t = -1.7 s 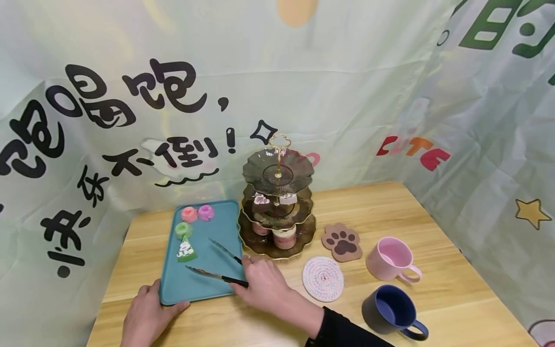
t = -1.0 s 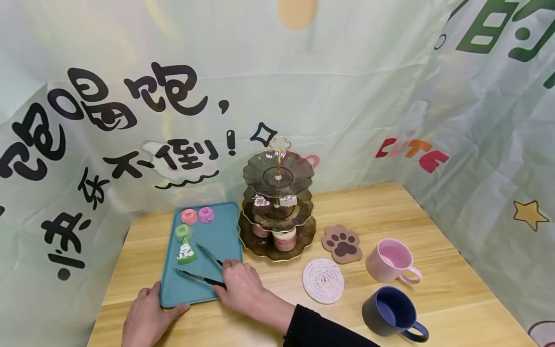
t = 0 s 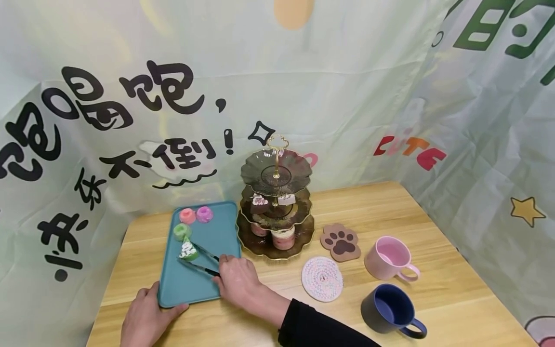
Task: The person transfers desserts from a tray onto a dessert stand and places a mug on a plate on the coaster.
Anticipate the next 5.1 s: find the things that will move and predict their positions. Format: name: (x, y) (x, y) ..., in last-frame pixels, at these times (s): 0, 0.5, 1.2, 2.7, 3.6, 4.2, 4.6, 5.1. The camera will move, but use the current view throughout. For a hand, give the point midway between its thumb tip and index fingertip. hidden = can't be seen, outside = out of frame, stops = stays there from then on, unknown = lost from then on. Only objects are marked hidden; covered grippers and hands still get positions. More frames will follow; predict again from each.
black tongs: (210, 264) (221, 266) (249, 258) (303, 232) (300, 228) (298, 239) (252, 253) (228, 244)
green cake slice: (188, 251) (197, 251) (219, 235) (278, 206) (276, 208) stops
right hand: (229, 272) (239, 274) (266, 264) (324, 248) (320, 241) (315, 253) (272, 255) (244, 243)

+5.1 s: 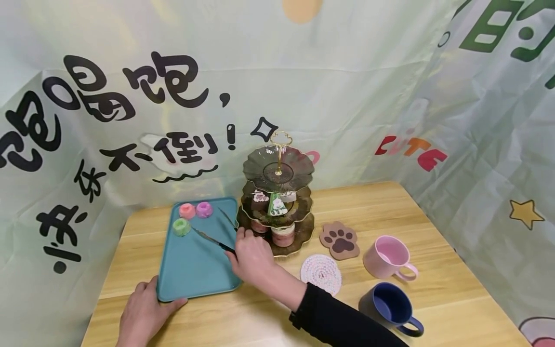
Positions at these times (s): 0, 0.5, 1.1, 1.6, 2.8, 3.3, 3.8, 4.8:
black tongs: (229, 240) (222, 232) (216, 226) (216, 225) (242, 226) (299, 211) (333, 195) (318, 176)
purple ring-shaped dessert: (204, 209) (204, 209) (204, 209) (205, 210) (210, 204) (258, 180) (294, 166) (292, 158)
right hand: (244, 240) (237, 233) (232, 229) (233, 231) (262, 238) (317, 225) (347, 207) (337, 188)

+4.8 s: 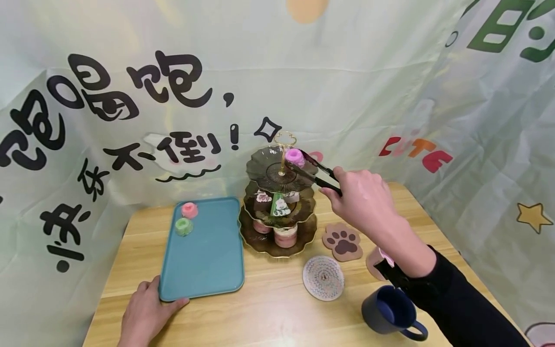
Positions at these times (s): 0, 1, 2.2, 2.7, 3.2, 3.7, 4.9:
black tongs: (322, 177) (340, 197) (218, 247) (207, 244) (200, 239) (207, 237) (290, 194)
green ring-shaped dessert: (184, 227) (184, 227) (184, 227) (184, 227) (182, 226) (188, 227) (251, 167)
right hand: (341, 189) (362, 215) (236, 248) (224, 249) (216, 246) (224, 248) (309, 206)

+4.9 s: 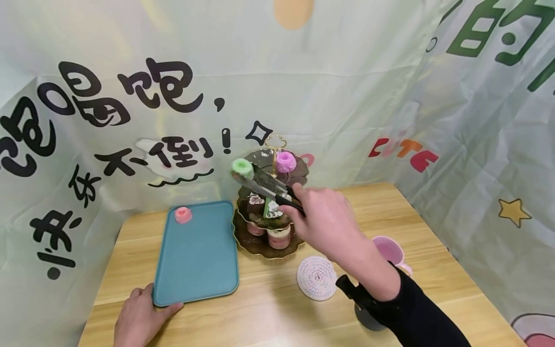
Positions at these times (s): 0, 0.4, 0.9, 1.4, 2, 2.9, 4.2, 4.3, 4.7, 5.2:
black tongs: (281, 195) (286, 186) (284, 186) (282, 186) (268, 192) (207, 233) (199, 226) (199, 228) (205, 236) (226, 230)
green ring-shaped dessert: (243, 170) (254, 165) stops
pink ring-shaped dessert: (183, 215) (183, 215) (183, 215) (183, 215) (183, 215) (183, 215) (183, 216) (181, 218) (181, 228) (192, 217)
right hand: (299, 206) (305, 196) (303, 197) (300, 198) (285, 196) (223, 238) (215, 239) (215, 240) (221, 247) (245, 241)

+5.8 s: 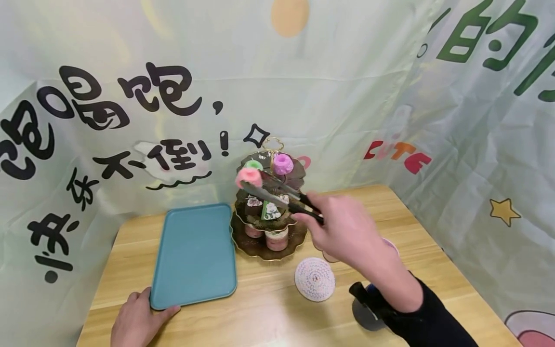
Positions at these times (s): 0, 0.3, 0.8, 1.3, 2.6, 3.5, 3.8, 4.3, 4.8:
black tongs: (292, 201) (311, 197) (312, 194) (308, 190) (235, 251) (202, 256) stops
pink ring-shaped dessert: (249, 178) (271, 175) (271, 179) stops
left hand: (174, 300) (175, 300) (175, 300) (175, 301) (175, 300) (176, 302) (176, 303) (177, 304) (173, 281)
right hand: (313, 219) (332, 212) (334, 208) (331, 206) (255, 257) (219, 264) (214, 269) (213, 268) (222, 260)

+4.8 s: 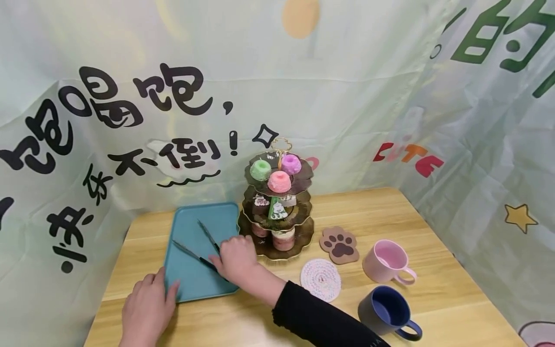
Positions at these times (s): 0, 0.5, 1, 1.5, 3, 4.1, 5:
round woven coaster: (321, 280) (321, 280) (321, 280) (319, 279) (269, 298) stops
brown paw-print coaster: (339, 245) (339, 245) (339, 245) (339, 245) (339, 245) (331, 258) (321, 273)
left hand: (181, 277) (217, 259) (243, 261) (245, 266) (235, 267) (236, 268) (230, 272)
right hand: (229, 257) (276, 246) (312, 272) (316, 287) (309, 263) (320, 269) (312, 282)

